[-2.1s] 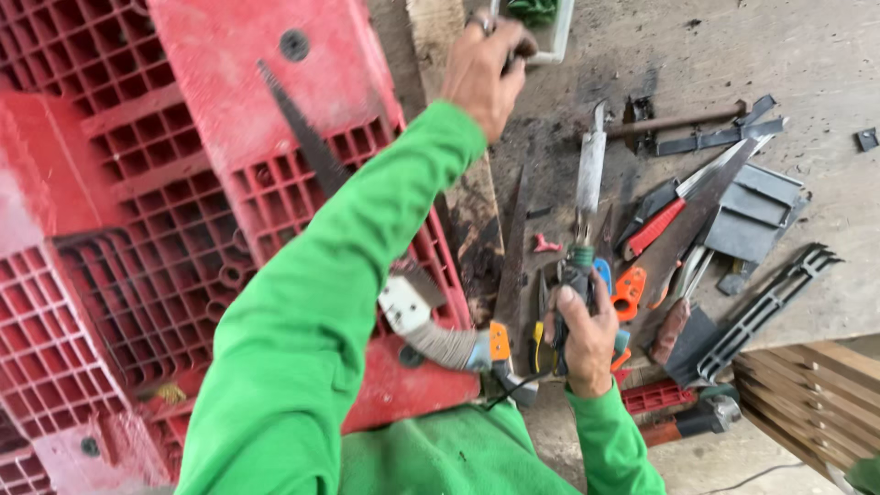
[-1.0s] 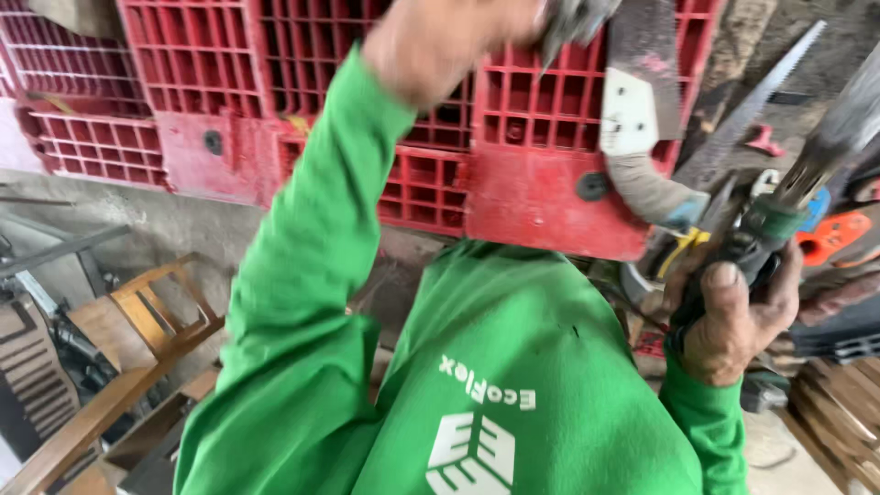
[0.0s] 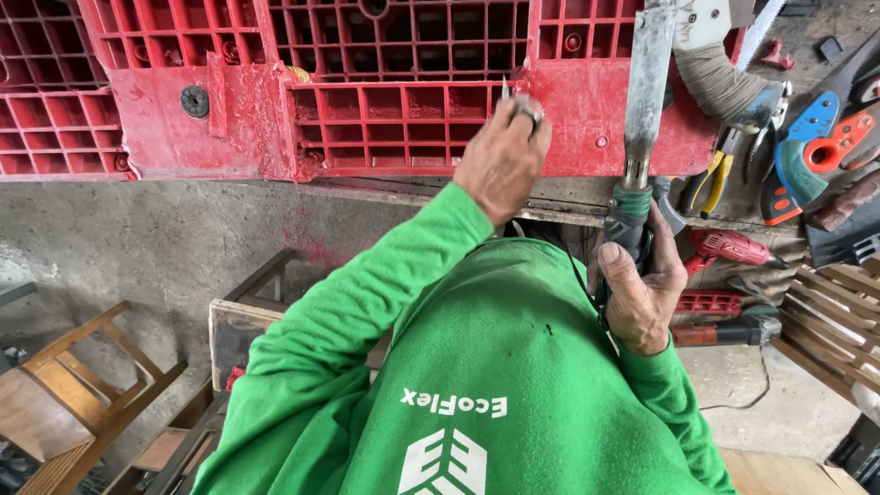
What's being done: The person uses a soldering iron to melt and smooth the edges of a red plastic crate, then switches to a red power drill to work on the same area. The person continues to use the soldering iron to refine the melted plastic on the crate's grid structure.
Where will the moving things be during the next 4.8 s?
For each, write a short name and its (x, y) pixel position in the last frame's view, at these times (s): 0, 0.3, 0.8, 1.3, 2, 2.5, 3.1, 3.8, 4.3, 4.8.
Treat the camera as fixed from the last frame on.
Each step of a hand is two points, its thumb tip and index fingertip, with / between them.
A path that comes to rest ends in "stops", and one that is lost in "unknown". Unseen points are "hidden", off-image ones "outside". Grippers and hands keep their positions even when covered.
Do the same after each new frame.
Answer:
soldering iron with green-black handle: (637, 165) (647, 165) (664, 168) (835, 135) (808, 34) (775, 61) hidden hidden outside outside
small grey rag: (506, 94) (497, 98) (482, 107) (486, 140) (503, 144) (567, 107) (636, 172) stops
red drill-shaped heat gun: (726, 249) (726, 249) (726, 249) (726, 249) (726, 249) (726, 249) (726, 249) (726, 249) (726, 249) (871, 288)
left hand: (531, 134)/(542, 108) (524, 127)/(540, 103) (467, 130)/(482, 116) (519, 149)/(542, 121) (526, 164)/(540, 124) (573, 135)/(583, 98) (257, 188)/(236, 176) (654, 378)/(709, 338) (750, 351)/(769, 327) (804, 374)/(808, 355)
right hand: (611, 246)/(638, 191) (617, 244)/(639, 192) (634, 247)/(661, 196) (768, 201)/(809, 170) (757, 68)/(818, 40) (735, 84)/(810, 48) (670, 194)/(717, 160) (699, 336)/(719, 325) (831, 303)/(840, 298) (762, 284)/(803, 294)

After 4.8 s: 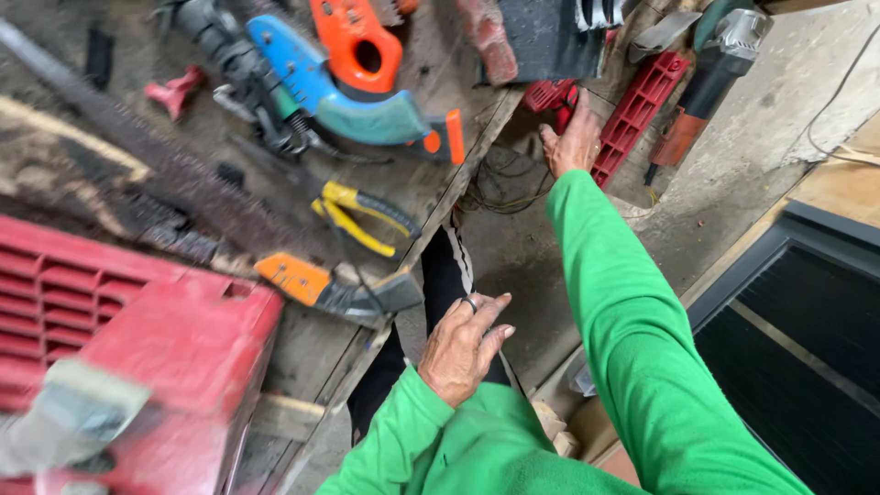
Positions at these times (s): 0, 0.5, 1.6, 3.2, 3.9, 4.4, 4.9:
red drill-shaped heat gun: (553, 99) (597, 149) (262, 397) (269, 345) (290, 361) (285, 358) (281, 362)
left hand: (508, 333)/(507, 298) (513, 333)/(515, 295) outside/(270, 455) (180, 414)/(99, 385) (294, 148)/(289, 144) unknown
right hand: (549, 129)/(587, 94) (580, 204)/(601, 185) outside/(258, 476) outside/(248, 461) outside/(250, 481) outside/(255, 488) outside/(255, 460)

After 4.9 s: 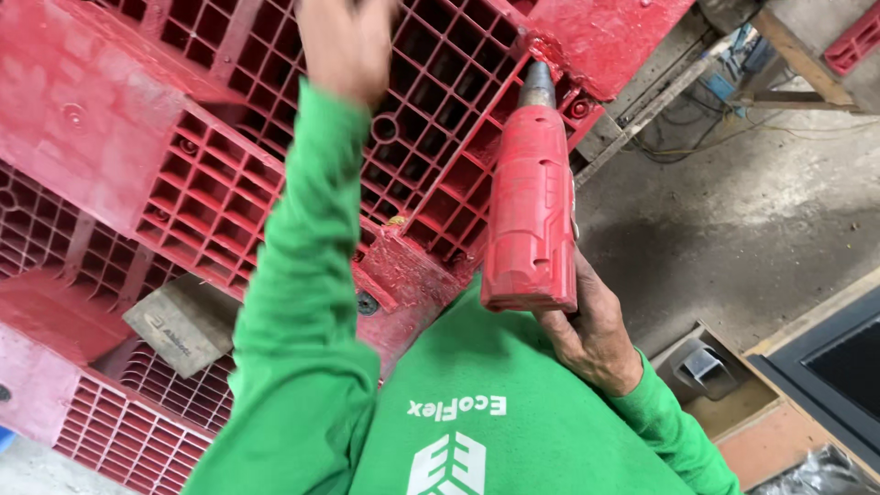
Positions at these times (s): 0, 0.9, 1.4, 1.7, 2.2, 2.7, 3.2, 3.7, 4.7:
red drill-shaped heat gun: (532, 201) (538, 181) (538, 183) (521, 189) (517, 188) (498, 191) (492, 193) (517, 191) (488, 172)
left hand: (383, 2)/outside (546, 266)/(550, 213) (522, 265)/(524, 228) (549, 294)/(547, 257) (545, 278)/(534, 231) (529, 271)/(521, 228) (467, 254)/(452, 230) (404, 200)/(406, 184) (403, 167)/(393, 151)
right hand: (539, 303)/(555, 240) (542, 278)/(564, 215) (545, 273)/(554, 226) (541, 276)/(545, 233) (536, 280)/(547, 216) (530, 276)/(532, 209) (523, 280)/(529, 211) (532, 280)/(546, 217) (512, 279)/(528, 202)

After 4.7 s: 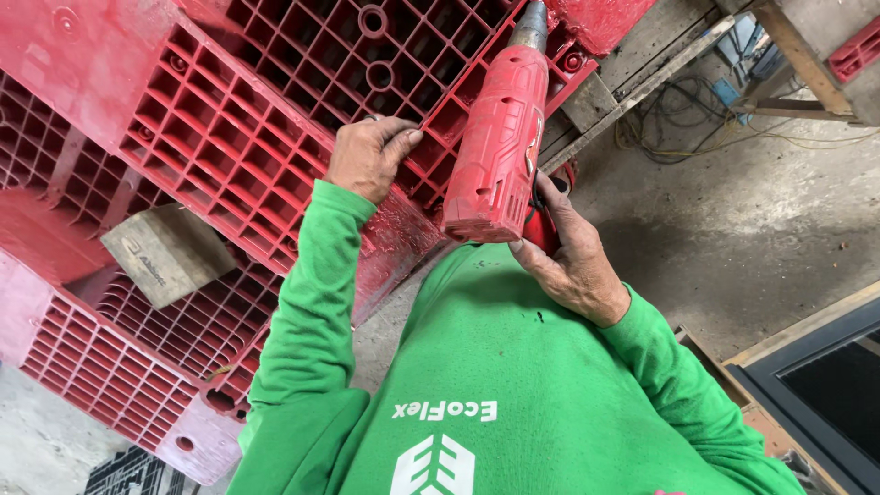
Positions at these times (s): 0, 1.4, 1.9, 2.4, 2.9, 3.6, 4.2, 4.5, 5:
red drill-shaped heat gun: (500, 140) (567, 113) (545, 131) (551, 124) (572, 105) (559, 124) (547, 126) (549, 129) (543, 135)
left hand: (418, 136)/(410, 122) (408, 110)/(405, 94) (443, 162)/(436, 140) (443, 171)/(439, 115) (446, 149)/(447, 95) (453, 254)/(434, 200) (463, 228)/(402, 195) (470, 219)/(401, 191) (462, 217)/(450, 205)
right hand: (516, 246)/(537, 172) (553, 205)/(568, 161) (541, 218)/(580, 153) (546, 206)/(582, 145) (559, 201)/(589, 143) (574, 215)/(578, 186) (576, 213)/(573, 177) (576, 215)/(573, 180) (569, 219)/(567, 175)

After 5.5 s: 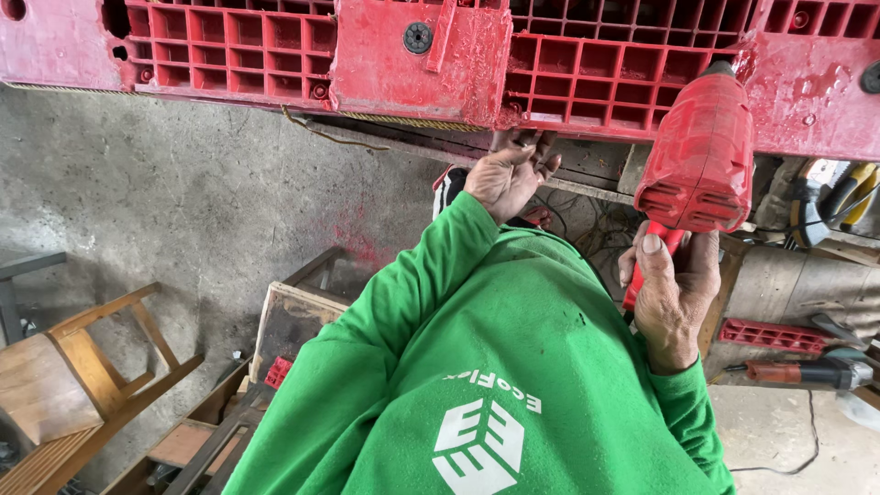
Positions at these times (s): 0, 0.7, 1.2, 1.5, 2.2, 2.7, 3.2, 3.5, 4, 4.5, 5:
red drill-shaped heat gun: (698, 154) (679, 149) (677, 159) (680, 165) (728, 184) (723, 164) (721, 158) (724, 165) (729, 169) (721, 171) (782, 164)
left hand: (530, 149)/(519, 122) (513, 160)/(512, 126) (590, 235)/(609, 205) (612, 248)/(635, 230) (650, 257)/(661, 242) (647, 261)/(671, 222) (626, 257)/(668, 246) (638, 261)/(652, 228) (632, 260)/(662, 254) (605, 251)/(645, 262) (679, 126)/(710, 114)
right hand: (651, 235)/(678, 199) (632, 238)/(666, 200) (626, 248)/(690, 205) (633, 254)/(700, 215) (650, 249)/(693, 232) (632, 250)/(708, 218) (629, 254)/(714, 221) (634, 261)/(725, 230) (641, 259)/(728, 229) (639, 261)/(723, 233) (688, 247)/(739, 225)

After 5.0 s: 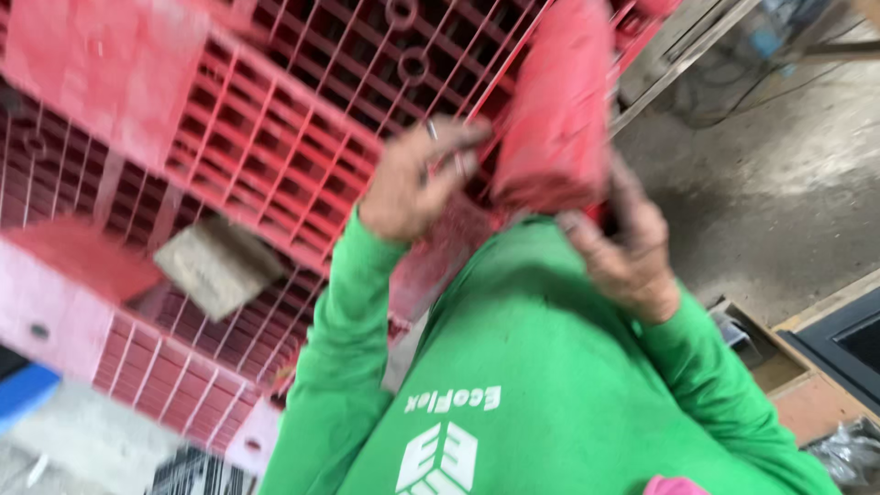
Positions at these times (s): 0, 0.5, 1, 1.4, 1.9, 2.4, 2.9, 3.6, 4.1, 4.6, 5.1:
red drill-shaped heat gun: (557, 107) (620, 112) (608, 117) (597, 117) (576, 120) (558, 126) (578, 123) (595, 120) (589, 113) (570, 132) (582, 128)
left hand: (466, 164)/(478, 134) (467, 148)/(458, 134) (465, 150)/(443, 149) (463, 146)/(447, 153) (455, 141)/(458, 134) (463, 142)/(466, 114) (503, 192)/(525, 120) (514, 164)/(513, 141) (522, 234)/(521, 215) (538, 233)/(540, 201) (559, 252)/(567, 207)
right hand: (566, 218)/(584, 166) (603, 191)/(616, 152) (596, 193)/(618, 138) (589, 194)/(617, 126) (574, 197)/(603, 129) (560, 240)/(596, 165) (569, 237)/(606, 169) (593, 215)/(632, 141) (588, 212)/(626, 138) (569, 238)/(604, 169) (574, 236)/(612, 167)

